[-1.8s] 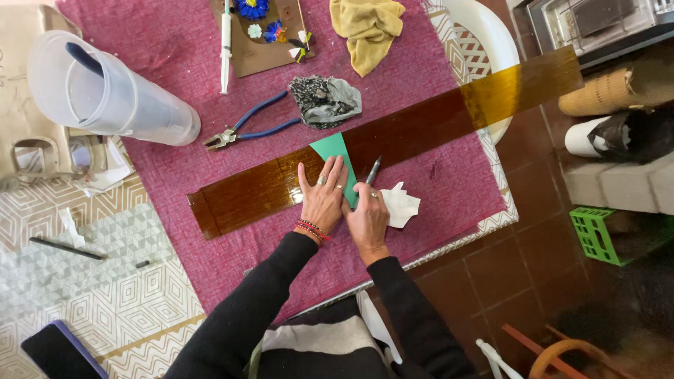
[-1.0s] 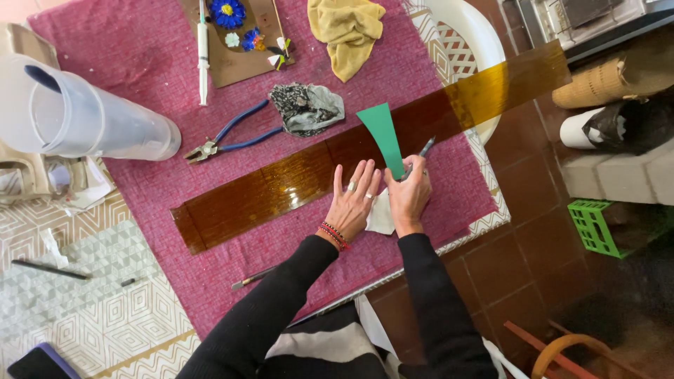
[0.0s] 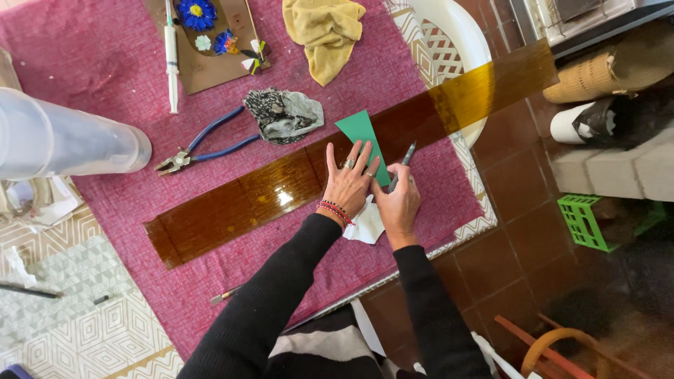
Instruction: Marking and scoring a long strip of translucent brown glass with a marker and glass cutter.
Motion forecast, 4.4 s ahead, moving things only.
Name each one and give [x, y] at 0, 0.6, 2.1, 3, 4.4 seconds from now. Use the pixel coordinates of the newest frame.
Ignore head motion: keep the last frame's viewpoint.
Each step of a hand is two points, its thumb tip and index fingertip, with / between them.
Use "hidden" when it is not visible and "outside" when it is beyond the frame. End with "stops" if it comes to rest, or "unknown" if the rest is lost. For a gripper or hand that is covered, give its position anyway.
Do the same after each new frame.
grey marker pen: [403, 163] [419, 134] [395, 121] [392, 119] [397, 162]
right hand: [372, 178]/[391, 168] [428, 133]/[421, 128] [397, 123]/[399, 123] [393, 122]/[396, 121] [397, 167]/[403, 166]

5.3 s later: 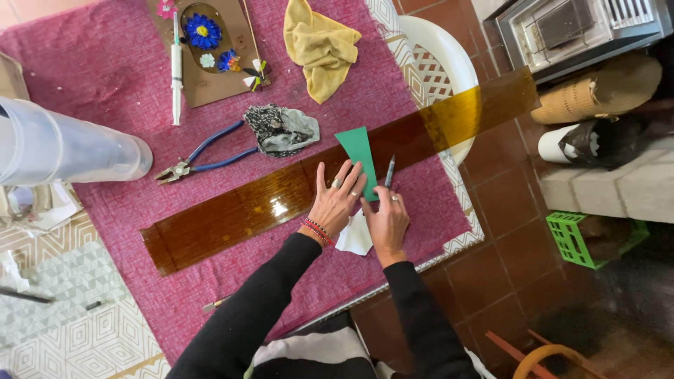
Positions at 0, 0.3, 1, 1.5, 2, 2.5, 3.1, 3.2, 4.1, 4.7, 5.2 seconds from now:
green paper template: [360, 158] [364, 160] [374, 80] [360, 72] [333, 85] stops
grey marker pen: [389, 175] [405, 174] [398, 106] [367, 90] [341, 107] stops
pen-style glass cutter: [218, 303] [218, 303] [218, 303] [218, 303] [218, 303] [218, 303] [218, 303] [218, 303] [226, 308] [160, 285] [178, 278]
left hand: [351, 197]/[363, 174] [326, 230]/[341, 200] [295, 286]/[307, 259] [283, 323]/[294, 298] [255, 319]/[271, 291] [165, 317]/[152, 298] [60, 287]/[51, 267] [50, 293]/[32, 272] [50, 290]/outside [119, 311]/[103, 295] [157, 307]/[143, 278]
right hand: [363, 201]/[375, 190] [376, 195]/[391, 184] [381, 113]/[394, 101] [371, 125]/[365, 102] [332, 220]/[339, 204] [286, 295]/[287, 280] [153, 314]/[153, 303] [149, 312]/[148, 299] [223, 322]/[216, 312] [141, 313]/[150, 298] [160, 307]/[156, 286]

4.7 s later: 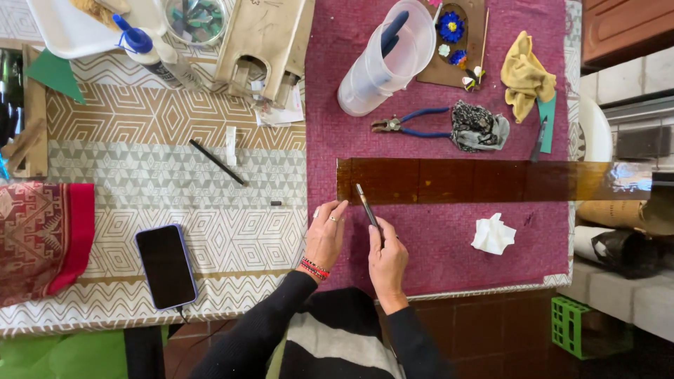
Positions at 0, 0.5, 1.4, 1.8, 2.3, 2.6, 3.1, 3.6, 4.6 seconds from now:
left hand: [342, 219]/[344, 201] [361, 228]/[370, 201] [354, 219]/[363, 197] [354, 210]/[358, 219] [360, 203]/[370, 209] [360, 202]/[370, 209] [362, 202]/[370, 208] stops
right hand: [374, 227]/[377, 218] [374, 228]/[375, 212] [360, 222]/[362, 209] [361, 225]/[362, 212] [363, 222]/[362, 209] [361, 222]/[362, 208] [361, 216]/[364, 207] [360, 212]/[362, 202] [360, 208]/[361, 198]

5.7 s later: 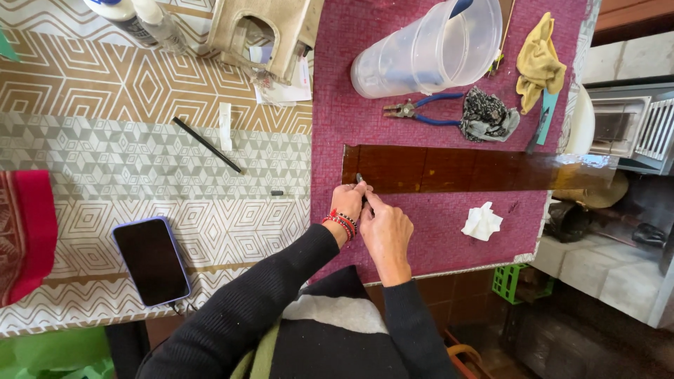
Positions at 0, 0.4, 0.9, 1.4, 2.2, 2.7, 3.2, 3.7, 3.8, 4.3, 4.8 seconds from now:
long translucent brown glass strip: [481, 171] [481, 171] [481, 171] [481, 171] [481, 171] [481, 171] [481, 171] [481, 171] [481, 171] [481, 171] [462, 176]
pen-style glass cutter: [364, 196] [366, 189] [367, 182] [368, 173] [369, 165] [369, 164] [372, 165] [452, 218] [447, 220] [428, 218] [423, 220]
left hand: [363, 181]/[370, 188] [364, 175]/[371, 182] [365, 168]/[372, 175] [366, 161]/[373, 167] [367, 152]/[374, 159] [367, 150]/[374, 158] [369, 148]/[377, 157] [409, 196]/[421, 171] [404, 198]/[419, 161] [392, 199]/[416, 155] [362, 210]/[383, 159]
right hand: [367, 204]/[367, 192] [369, 198]/[368, 187] [370, 188]/[369, 176] [373, 181]/[371, 170] [373, 172]/[372, 161] [372, 171]/[371, 159] [376, 171]/[376, 159] [440, 229]/[427, 235] [438, 234]/[424, 238] [421, 231]/[403, 234] [416, 235]/[399, 233]

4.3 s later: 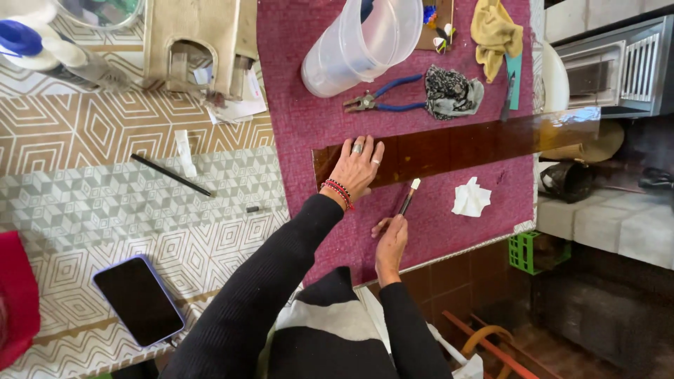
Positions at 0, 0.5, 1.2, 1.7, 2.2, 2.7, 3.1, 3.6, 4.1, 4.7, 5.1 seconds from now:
long translucent brown glass strip: [456, 147] [432, 153] [413, 151] [400, 155] stops
pen-style glass cutter: [406, 201] [402, 204] [371, 214] [345, 211] [343, 208] [344, 207] [344, 208] [345, 206] [346, 204] [345, 199] [344, 196]
left hand: [367, 188]/[380, 141] [337, 204]/[345, 150] [293, 184]/[309, 141] [342, 205]/[355, 211] [340, 202]/[351, 206] [341, 200]/[353, 204] [342, 199]/[352, 203] [343, 198]/[353, 202] [343, 194]/[353, 198] [342, 191]/[353, 194] [341, 187]/[352, 190]
right hand: [401, 215]/[386, 222] [396, 220]/[381, 222] [379, 231]/[380, 222] [350, 228]/[351, 215] [346, 222]/[347, 210] [348, 219]/[348, 209] [347, 216]/[347, 209] [347, 214]/[347, 207] [346, 211]/[346, 204] [346, 205]/[346, 200] [345, 201]/[345, 197]

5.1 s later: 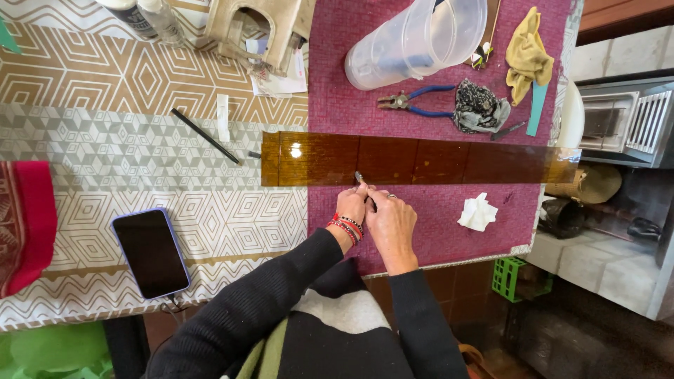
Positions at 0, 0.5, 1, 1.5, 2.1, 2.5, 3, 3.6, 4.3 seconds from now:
pen-style glass cutter: [368, 193] [368, 188] [368, 180] [369, 179] [370, 176] [369, 174] [373, 169] [374, 158] [423, 233]
left hand: [363, 183]/[373, 188] [362, 177]/[372, 182] [364, 171]/[373, 176] [366, 169]/[375, 175] [367, 167]/[376, 172] [368, 164]/[376, 168] [369, 160]/[377, 165] [370, 150]/[379, 155] [420, 229]/[420, 237]
right hand: [371, 198]/[371, 194] [370, 192]/[369, 186] [368, 185]/[370, 181] [368, 183]/[371, 180] [369, 181]/[370, 175] [370, 177]/[370, 171] [371, 172]/[373, 166] [374, 165]/[375, 157] [417, 252]/[432, 236]

